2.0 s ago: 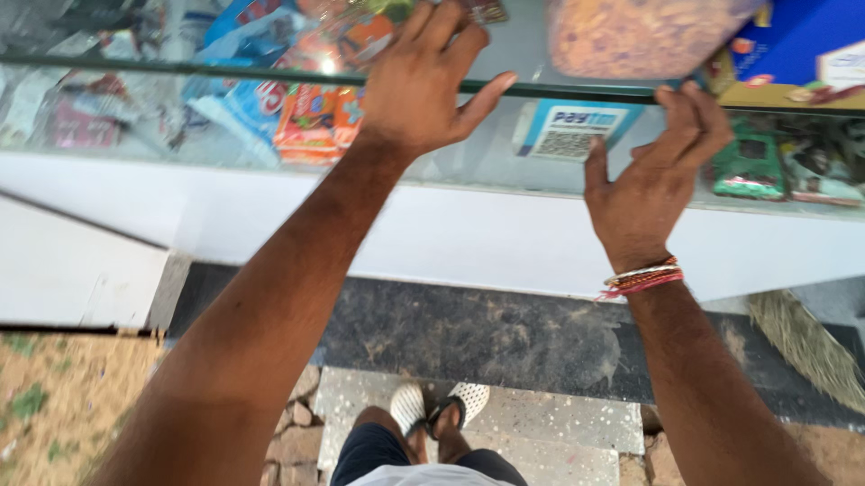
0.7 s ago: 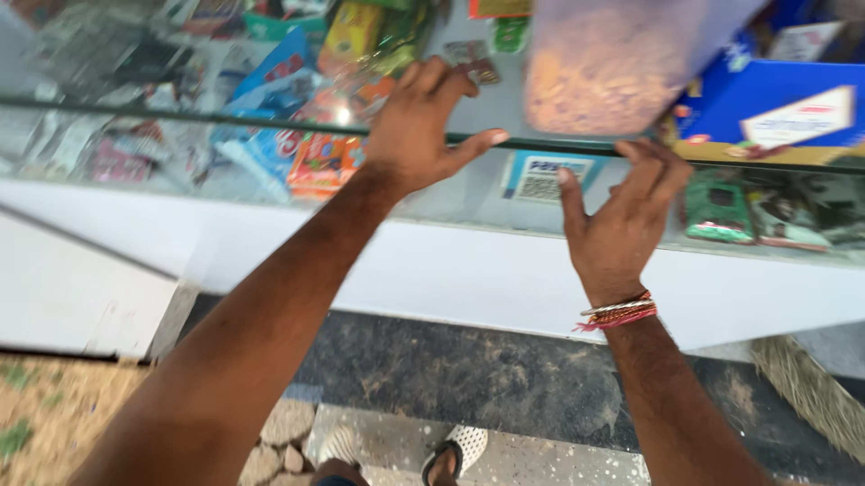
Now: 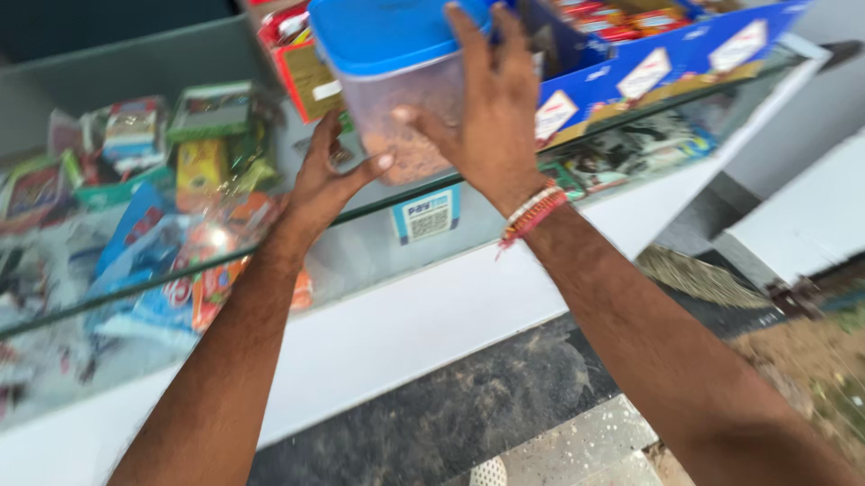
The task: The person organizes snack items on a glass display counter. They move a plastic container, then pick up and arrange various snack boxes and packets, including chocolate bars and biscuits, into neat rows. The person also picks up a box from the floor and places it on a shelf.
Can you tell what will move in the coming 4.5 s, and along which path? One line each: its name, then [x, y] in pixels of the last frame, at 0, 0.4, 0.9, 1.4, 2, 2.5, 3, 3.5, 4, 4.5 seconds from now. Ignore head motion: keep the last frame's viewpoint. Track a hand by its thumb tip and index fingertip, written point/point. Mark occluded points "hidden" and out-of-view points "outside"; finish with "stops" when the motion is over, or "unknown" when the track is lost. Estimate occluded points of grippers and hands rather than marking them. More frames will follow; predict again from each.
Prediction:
clear plastic container with blue lid: [403, 78] [378, 91] [379, 86] [377, 77] [356, 90] [346, 87] [353, 102] [350, 98] [340, 96] [196, 114]
left hand: [386, 164]/[333, 112] [387, 164]/[323, 97] [395, 171]/[342, 89] [394, 168]/[344, 86] [371, 172]/[314, 87] [367, 168]/[306, 99] [371, 173]/[303, 102] [371, 177]/[306, 106] [361, 175]/[284, 97] [223, 184]/[129, 114]
right hand: [405, 117]/[463, 19] [383, 130]/[442, 33] [392, 132]/[457, 33] [381, 123]/[451, 29] [348, 27]/[401, 5] [346, 31]/[389, 22] [347, 39]/[393, 25] [348, 43]/[388, 32] [342, 51]/outside [235, 113]/[290, 7]

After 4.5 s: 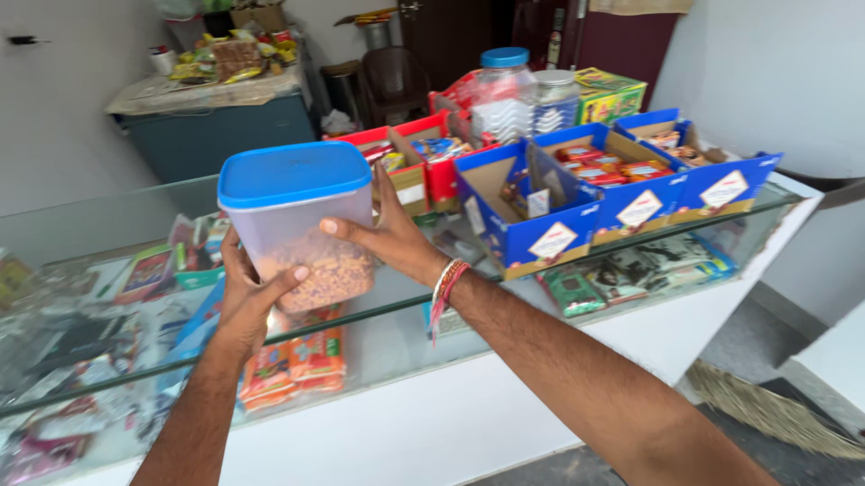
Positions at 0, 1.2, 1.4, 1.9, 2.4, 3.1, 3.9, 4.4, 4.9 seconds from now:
clear plastic container with blue lid: [300, 225] [126, 247] [147, 255] [135, 277] [135, 278] outside outside outside outside
left hand: [303, 273]/[248, 219] [137, 311]/[124, 247] [154, 321]/[140, 257] [134, 363]/[130, 308] [138, 365]/[127, 310] outside outside outside outside
right hand: [325, 225]/[373, 154] [166, 310]/[212, 221] [187, 321]/[230, 240] [158, 360]/[227, 297] [175, 357]/[217, 291] outside/[53, 276] outside outside outside/[4, 286]

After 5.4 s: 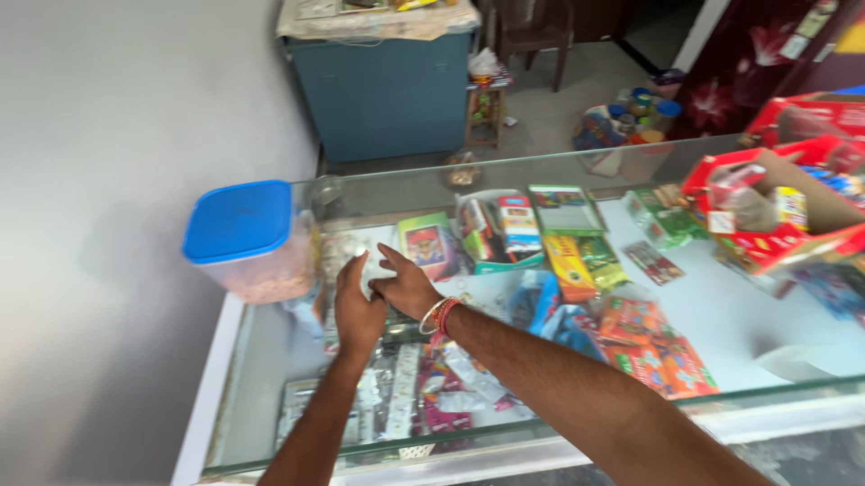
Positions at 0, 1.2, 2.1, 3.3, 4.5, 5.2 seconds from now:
red cardboard box of biscuit packets: [768, 209] [768, 209] [735, 205] [632, 228] [627, 276] [650, 309]
yellow CNC biscuit packet: [789, 208] [789, 208] [789, 208] [789, 208] [665, 293] [711, 308]
left hand: [374, 291]/[364, 254] [657, 249]/[668, 218] [750, 230]/[710, 228] [611, 255]/[596, 245] [595, 272]/[588, 257] [612, 301]/[596, 282]
right hand: [372, 285]/[383, 243] [668, 250]/[672, 219] [797, 222]/[823, 196] [678, 259]/[663, 265] [677, 280]/[651, 277] [738, 309]/[715, 276]

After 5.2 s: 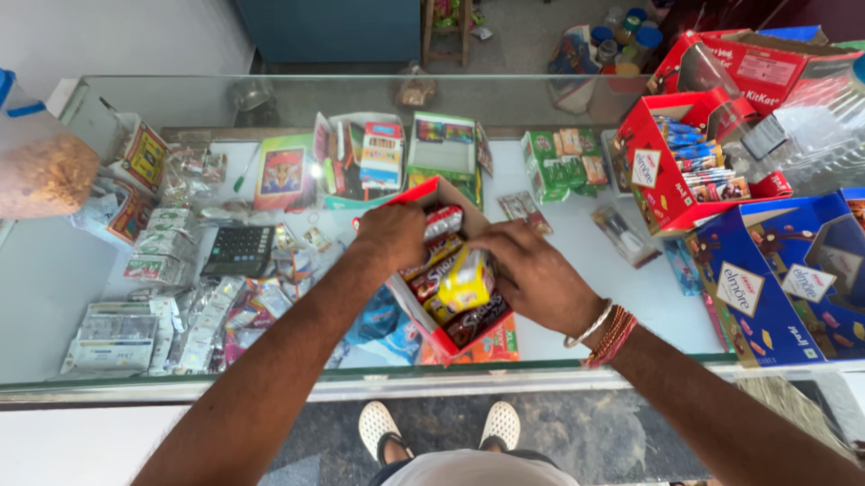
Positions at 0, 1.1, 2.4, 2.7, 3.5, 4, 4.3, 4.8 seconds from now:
yellow CNC biscuit packet: [465, 278] [452, 288] [451, 272] [502, 213] [509, 212] [503, 217] [444, 270] [429, 266]
red Snacks biscuit packet: [432, 274] [432, 274] [432, 274] [460, 271] [465, 274] [440, 233] [436, 230] [431, 227]
left hand: [417, 257]/[410, 234] [421, 259]/[417, 234] [412, 238]/[409, 226] [432, 290]/[440, 275] [416, 294]/[475, 244] [401, 246]/[455, 199] stops
right hand: [499, 282]/[474, 243] [491, 282]/[464, 256] [490, 276]/[470, 242] [490, 242]/[501, 206] [495, 240]/[510, 201] [491, 243]/[505, 209] [475, 268]/[454, 235] [463, 250]/[442, 237]

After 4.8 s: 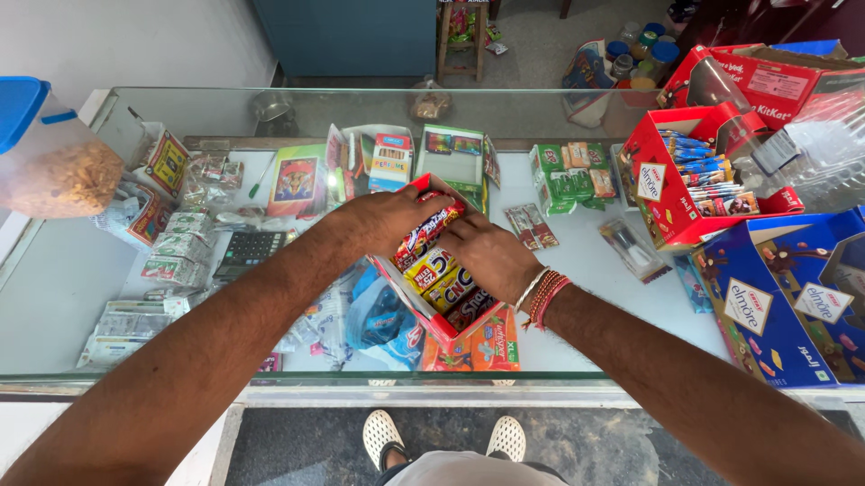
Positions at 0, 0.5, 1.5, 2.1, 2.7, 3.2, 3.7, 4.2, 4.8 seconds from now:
yellow CNC biscuit packet: [430, 270] [436, 260] [436, 260] [436, 260] [454, 248] [453, 249] [452, 251] hidden hidden
red Snacks biscuit packet: [469, 309] [469, 309] [469, 309] [469, 309] [469, 309] [469, 309] [469, 309] [469, 309] [447, 311]
left hand: [406, 254]/[452, 203] [402, 245]/[452, 212] [412, 246]/[452, 209] [414, 243]/[439, 206] [425, 281]/[428, 274] [427, 290]/[429, 276] stops
right hand: [464, 255]/[444, 242] [474, 270]/[472, 268] [477, 298]/[488, 279] [490, 287]/[494, 281] [489, 278]/[487, 273] [480, 283]/[483, 273] [484, 298]/[481, 281] [461, 297]/[467, 273] [460, 293]/[457, 275]

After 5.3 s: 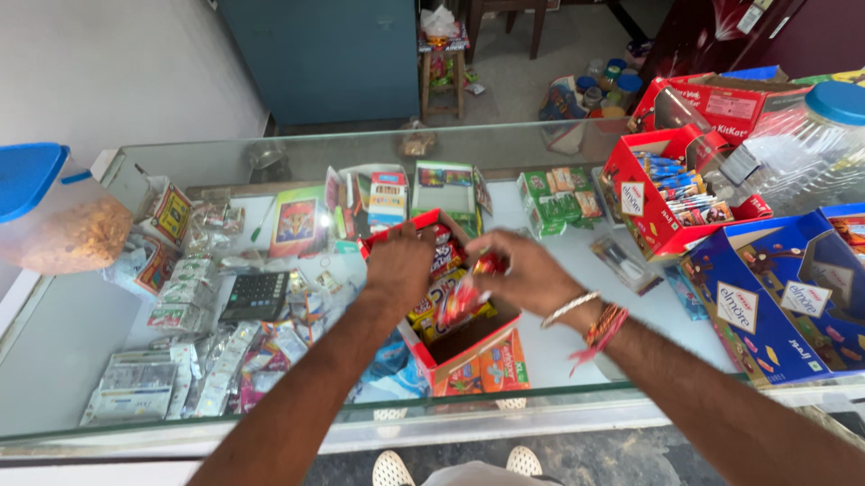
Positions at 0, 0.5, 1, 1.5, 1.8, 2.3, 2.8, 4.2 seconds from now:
red Snacks biscuit packet: [469, 290] [485, 251] [479, 277] [482, 277] [482, 281] [497, 275] [481, 285] [478, 283]
red Snacks biscuit packet: [443, 257] [440, 259] [432, 266] [430, 270] [427, 294] [430, 283] [437, 279] [427, 259]
left hand: [421, 278]/[422, 251] [431, 289]/[412, 233] [434, 282]/[417, 243] [438, 280]/[433, 261] [444, 308]/[436, 251] [437, 297]/[435, 247] [422, 307]/[411, 253] [430, 271]/[416, 235]
right hand: [469, 284]/[468, 252] [489, 249]/[487, 220] [487, 272]/[487, 238] [478, 278]/[495, 245] [479, 274]/[493, 246] [505, 258]/[519, 239] [481, 274]/[492, 250] [475, 277]/[489, 252]

